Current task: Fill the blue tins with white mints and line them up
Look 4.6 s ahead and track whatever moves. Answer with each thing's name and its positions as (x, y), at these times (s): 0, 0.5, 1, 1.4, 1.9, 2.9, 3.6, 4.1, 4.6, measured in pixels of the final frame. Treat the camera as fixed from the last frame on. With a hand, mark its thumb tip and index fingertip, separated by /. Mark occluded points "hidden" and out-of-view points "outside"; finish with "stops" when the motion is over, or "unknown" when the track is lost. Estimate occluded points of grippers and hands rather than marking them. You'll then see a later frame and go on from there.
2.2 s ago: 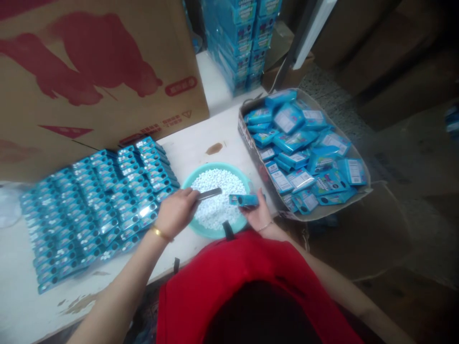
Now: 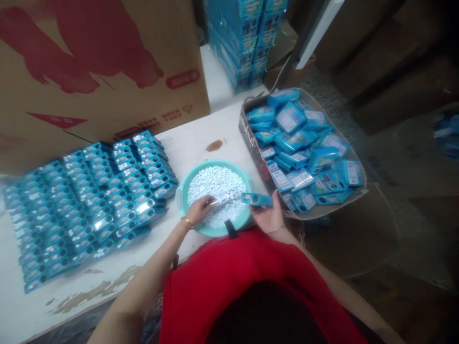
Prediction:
metal scoop: (224, 201) (228, 200) (206, 199) (231, 202) (227, 202) (228, 203) (232, 199) (242, 209) (158, 190)
blue mint tin: (257, 200) (242, 199) (251, 198) (261, 198) (243, 198) (259, 197) (241, 198) (230, 214) (154, 203)
left hand: (215, 204)/(215, 202) (220, 206)/(217, 206) (202, 201)/(201, 202) (223, 204)/(222, 202) (218, 206)/(217, 204) (222, 207)/(221, 205) (221, 205)/(219, 207) (227, 218)/(225, 209) (156, 203)/(150, 205)
right hand: (275, 191)/(262, 196) (259, 189)/(249, 194) (269, 189)/(257, 193) (280, 193)/(264, 197) (261, 188)/(248, 194) (278, 190)/(263, 196) (257, 188)/(244, 195) (242, 194)/(229, 207) (277, 173)/(281, 169)

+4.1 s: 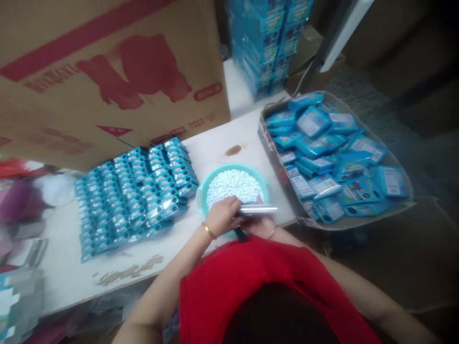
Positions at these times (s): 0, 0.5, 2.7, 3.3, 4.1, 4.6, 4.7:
metal scoop: (257, 209) (182, 187) hidden hidden (231, 199) (224, 191) (220, 195)
blue mint tin: (245, 214) (179, 198) hidden hidden hidden hidden hidden
blue mint tin: (302, 187) (302, 187) hidden hidden (245, 197) (252, 199) (258, 197)
left hand: (242, 217)/(240, 208) (180, 198)/(175, 199) unknown
right hand: (258, 196)/(245, 207) (296, 176)/(301, 172) unknown

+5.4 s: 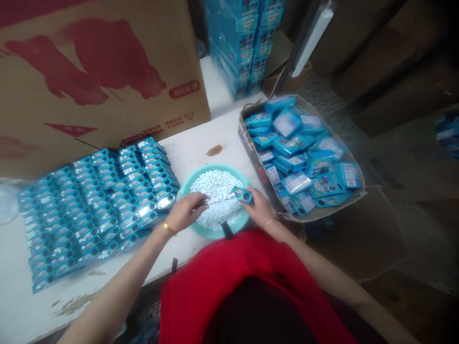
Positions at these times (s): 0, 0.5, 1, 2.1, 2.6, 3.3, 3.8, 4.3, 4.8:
metal scoop: (217, 200) (225, 199) hidden (224, 198) (223, 201) (221, 206) (223, 207) (156, 225) (175, 210)
blue mint tin: (242, 194) (232, 198) (244, 194) (233, 198) (248, 190) (228, 203) (220, 219) (154, 232) (155, 230)
left hand: (208, 206)/(210, 201) (214, 204)/(215, 205) (216, 208)/(217, 207) (211, 203)/(211, 204) (225, 209)/(226, 208) (213, 210)/(210, 212) (218, 227)/(216, 213) (154, 236)/(150, 230) (172, 224)/(170, 217)
right hand: (243, 201)/(244, 191) (235, 203)/(232, 194) (243, 201)/(246, 191) (236, 203)/(233, 194) (247, 198)/(252, 188) (232, 207)/(228, 197) (220, 224)/(219, 212) (292, 189)/(303, 186) (289, 185)/(305, 169)

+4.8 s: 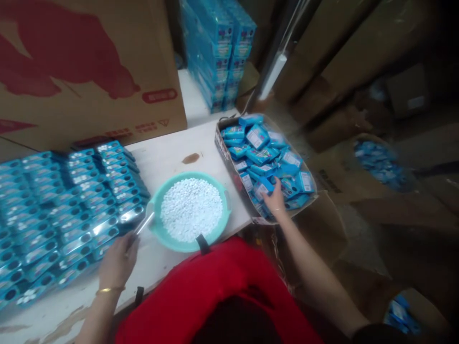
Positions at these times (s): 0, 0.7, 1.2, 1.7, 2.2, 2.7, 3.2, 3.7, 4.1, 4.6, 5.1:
metal scoop: (143, 225) (177, 219) (199, 216) (196, 216) (193, 206) (194, 206) (194, 206) (194, 200) (193, 204) (192, 210) (202, 207)
blue mint tin: (264, 192) (233, 247) (213, 236) (211, 213) (211, 214) (231, 201) (213, 203) (211, 204) (224, 198) (216, 201) (208, 206)
left hand: (138, 241)/(136, 234) (203, 223)/(202, 223) (191, 220)/(191, 215) (186, 224)/(187, 221) (178, 214)/(181, 213) (200, 212)/(202, 208) (182, 213)/(185, 209) (177, 206)/(181, 205) (194, 214)/(198, 210) (181, 218)/(184, 213) (188, 212)/(190, 214)
right hand: (261, 192)/(273, 178) (241, 241)/(228, 228) (220, 244)/(213, 229) (216, 221)/(212, 208) (216, 221)/(212, 209) (230, 208)/(233, 199) (219, 210)/(216, 198) (217, 211)/(212, 200) (226, 205)/(228, 194) (222, 208)/(219, 197) (214, 213)/(209, 202)

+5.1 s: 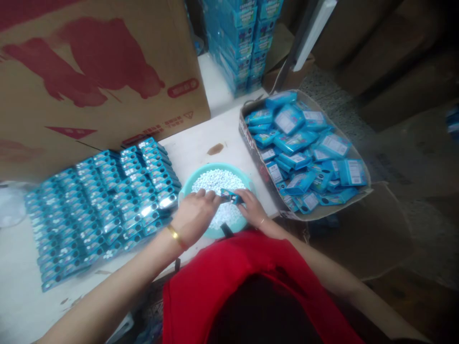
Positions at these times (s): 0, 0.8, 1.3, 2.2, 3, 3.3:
metal scoop: (224, 199) (224, 204) (223, 199) (228, 207) (216, 204) (218, 210)
blue mint tin: (232, 197) (247, 189) (229, 198) (246, 189) (229, 203) (215, 219)
left hand: (212, 203)/(214, 205) (215, 210)/(217, 205) (211, 204)/(213, 206) (219, 213)/(220, 208) (207, 215)/(209, 207) (209, 224)/(207, 218)
right hand: (238, 203)/(233, 193) (248, 196)/(249, 185) (235, 204)/(229, 194) (247, 197)/(249, 185) (233, 210)/(230, 199) (219, 222)/(216, 207)

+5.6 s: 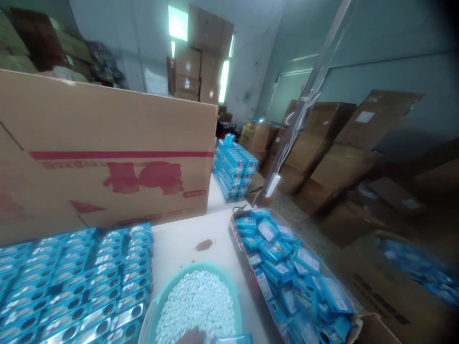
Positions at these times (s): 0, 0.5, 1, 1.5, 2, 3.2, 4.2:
metal scoop: hidden (205, 320) (200, 321) (212, 333) (209, 317) (210, 328) outside
blue mint tin: hidden (245, 320) (246, 316) (247, 312) (219, 320) (239, 307) (244, 310)

